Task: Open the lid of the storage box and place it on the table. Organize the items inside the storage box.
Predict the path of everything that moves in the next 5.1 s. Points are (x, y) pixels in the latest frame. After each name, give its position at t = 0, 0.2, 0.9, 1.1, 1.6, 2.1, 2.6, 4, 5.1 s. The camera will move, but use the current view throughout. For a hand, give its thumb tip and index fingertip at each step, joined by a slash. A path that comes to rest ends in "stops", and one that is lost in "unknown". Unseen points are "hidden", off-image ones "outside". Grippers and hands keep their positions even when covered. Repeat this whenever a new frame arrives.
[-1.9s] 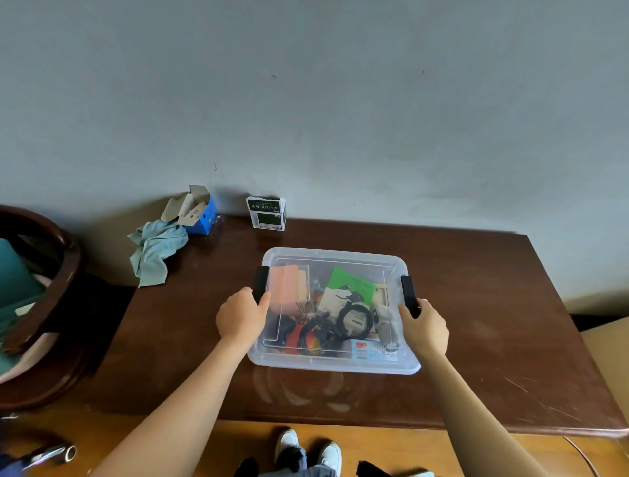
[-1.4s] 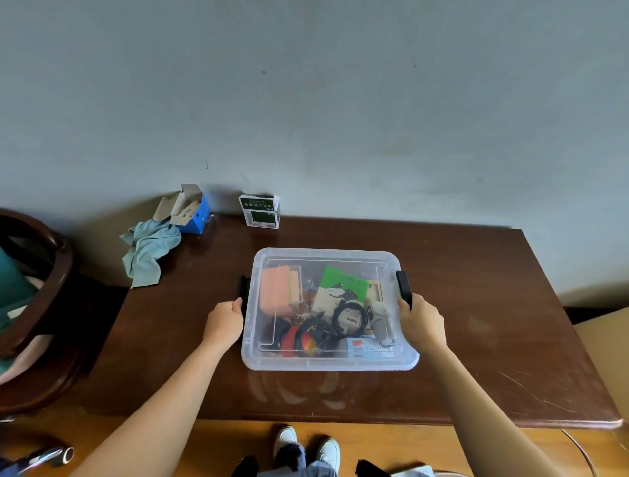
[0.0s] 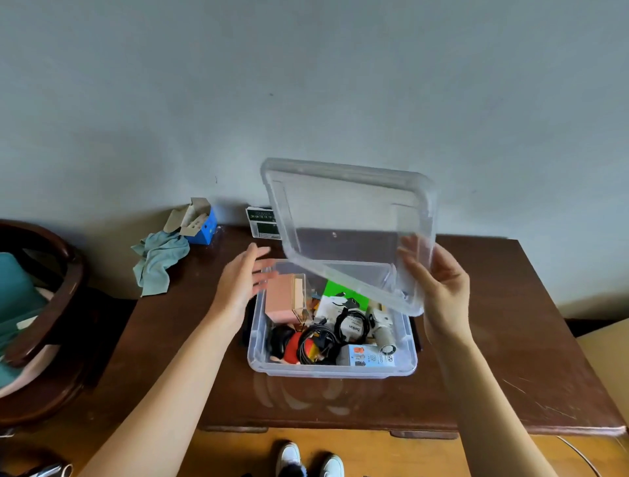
clear plastic box lid: (349, 231) (320, 247) (380, 286) (446, 294) (507, 341) (477, 344) (472, 339) stops
small white-capped bottle: (418, 309) (418, 309) (418, 309) (418, 309) (418, 309) (418, 309) (418, 309) (420, 308) (394, 261)
green and white Belkin box: (341, 305) (341, 305) (341, 305) (341, 305) (341, 305) (341, 305) (341, 305) (352, 296) (338, 297)
left hand: (255, 246)/(267, 248) (252, 212)/(295, 226) (333, 287)/(346, 271) (380, 309)/(384, 298) (460, 355)/(453, 344) (437, 368)/(432, 360) (446, 362)/(436, 349) (336, 281)/(340, 281) (334, 294)/(339, 275)
right hand: (401, 259)/(406, 238) (360, 273)/(356, 254) (455, 310)/(439, 316) (517, 333)/(497, 338) (579, 373)/(565, 366) (540, 365)/(529, 359) (531, 361)/(528, 350) (412, 309)/(420, 302) (389, 263)/(387, 265)

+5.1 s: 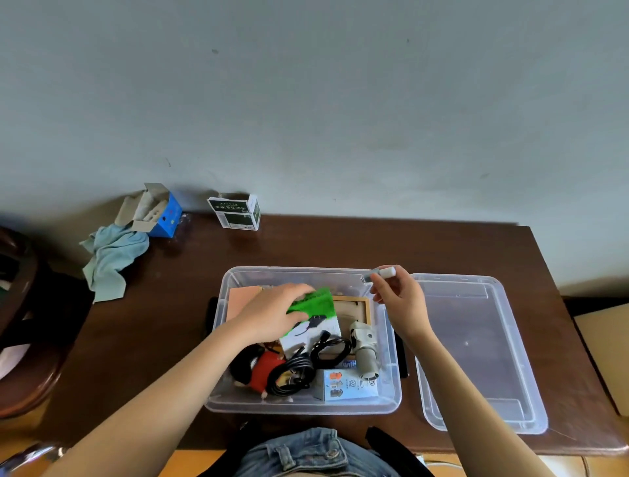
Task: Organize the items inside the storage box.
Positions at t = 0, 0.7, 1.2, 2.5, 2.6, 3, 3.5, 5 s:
small white-capped bottle: (380, 274) (370, 281) (375, 283) (372, 284) (373, 284) hidden hidden (358, 298)
green and white Belkin box: (311, 321) (274, 360) stops
wooden picture frame: (346, 318) (346, 318) (339, 323) (304, 315) (303, 315) (300, 337) (299, 338) (308, 328)
left hand: (308, 312)/(315, 286) (300, 301)/(314, 295) (333, 305)/(336, 306) (343, 313)/(360, 311) (342, 313)/(356, 311) (338, 312)/(345, 314) (335, 314)/(345, 303) (342, 319)/(355, 309)
right hand: (374, 276)/(372, 280) (362, 283)/(362, 286) (367, 285)/(368, 289) (371, 286)/(370, 291) (372, 286)/(371, 291) (373, 303)/(365, 297) (358, 307)/(354, 297) (353, 315)/(347, 307)

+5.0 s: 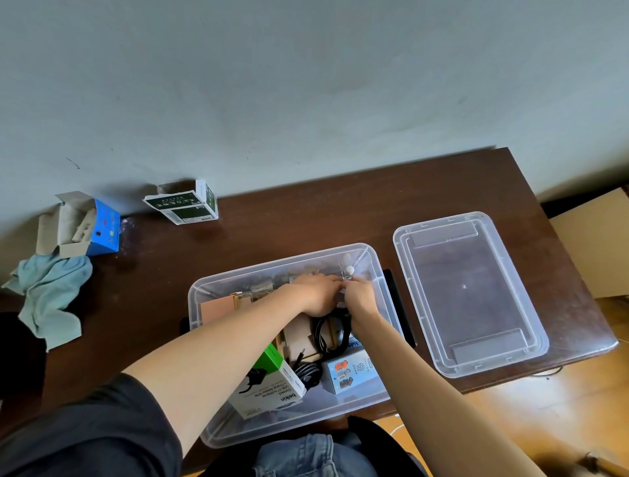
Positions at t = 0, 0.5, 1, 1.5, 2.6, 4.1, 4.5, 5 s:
green and white Belkin box: (265, 381) (265, 381) (246, 401) (297, 309) (335, 263) (303, 286) (294, 291) (313, 290)
wooden picture frame: (304, 333) (300, 347) (261, 471) (261, 471) (305, 344) (298, 356) (297, 359) (296, 349)
left hand: (335, 297)/(347, 282) (314, 291)/(323, 298) (272, 336)/(274, 320) (282, 270)/(273, 266) (329, 294)/(313, 298) (330, 325)/(331, 300) (318, 325)/(317, 326) (293, 292)/(272, 322)
right hand: (346, 290)/(338, 281) (349, 296)/(332, 299) (292, 322)/(293, 335) (321, 297)/(319, 279) (362, 261)/(359, 250) (358, 304)/(327, 285) (335, 327)/(322, 308) (341, 311)/(337, 278)

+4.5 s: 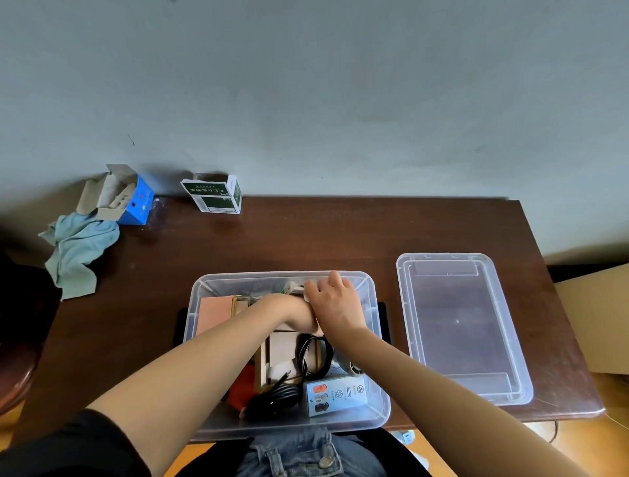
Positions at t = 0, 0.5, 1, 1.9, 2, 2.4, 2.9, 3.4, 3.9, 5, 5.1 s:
green and white Belkin box: (296, 288) (314, 288) stops
wooden picture frame: (286, 352) (287, 342) (287, 342) (292, 343) (290, 341) (232, 353) (232, 368) stops
grey mini fan: (350, 365) (350, 365) (350, 365) (350, 365) (350, 365) (350, 365) hidden hidden hidden (260, 279) (247, 279)
left hand: (312, 325)/(310, 328) (295, 287)/(271, 309) (292, 279)/(287, 293) (289, 314)/(283, 319) (292, 315)/(288, 319) (230, 323)/(250, 300) (258, 301)/(262, 289) (308, 306)/(301, 321) (296, 303)/(314, 294) (262, 294)/(257, 275) (249, 294)/(243, 274)
right hand: (327, 330)/(318, 309) (336, 315)/(338, 284) (333, 318)/(339, 296) (334, 322)/(324, 320) (333, 322)/(318, 322) (322, 324)/(313, 329) (305, 315)/(309, 319) (323, 330)/(320, 332) (340, 331)/(339, 330) (334, 326)/(330, 332) (333, 324)/(333, 333)

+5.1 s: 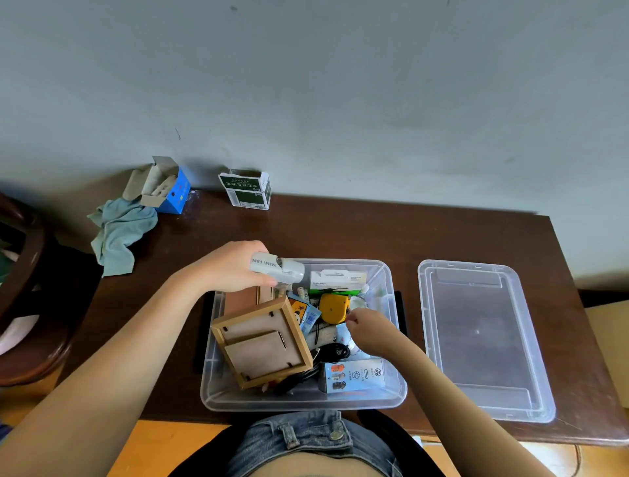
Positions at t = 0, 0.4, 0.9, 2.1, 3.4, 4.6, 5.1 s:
grey mini fan: (277, 268) (275, 278) (289, 262) (263, 380) (258, 384) stops
yellow tape measure: (334, 308) (331, 306) (332, 314) (285, 371) stops
yellow and black battery pack: hidden hidden hidden (330, 315) (334, 308) (318, 309) (318, 309)
left hand: (277, 282)/(272, 263) (271, 297)/(271, 268) (290, 268)/(285, 270) (246, 367)/(233, 361) (311, 332)/(304, 334) (326, 332)/(335, 317) (324, 336)/(338, 315)
right hand: (353, 320)/(352, 330) (336, 306)/(346, 304) (341, 310)/(345, 312) (349, 311)/(344, 316) (358, 342)/(354, 339) (353, 314)/(346, 312) (356, 324)/(353, 311)

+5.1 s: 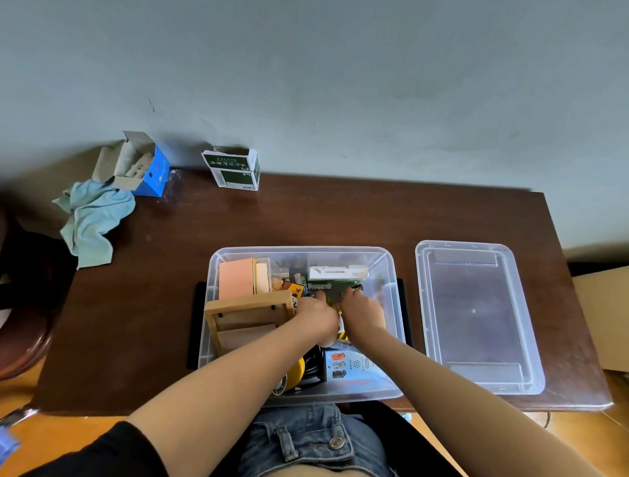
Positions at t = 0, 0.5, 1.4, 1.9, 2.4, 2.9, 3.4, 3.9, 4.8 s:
yellow and black battery pack: (342, 331) (342, 331) (342, 331) (342, 331) (342, 331) (337, 313) (335, 306) (333, 309) hidden
left hand: (323, 323)/(336, 301) (324, 325)/(331, 309) (300, 284)/(320, 273) (303, 281)/(323, 267) (297, 285)/(323, 269) (302, 283)/(325, 268) (304, 284)/(324, 269) (306, 285)/(324, 270) (290, 267)/(319, 265)
right hand: (355, 309)/(351, 295) (351, 310)/(346, 286) (336, 298)/(326, 296) (360, 306)/(351, 305) (359, 307)/(352, 306) (314, 315)/(320, 312) (366, 308)/(356, 305) (357, 305)/(344, 289) (324, 308)/(324, 286)

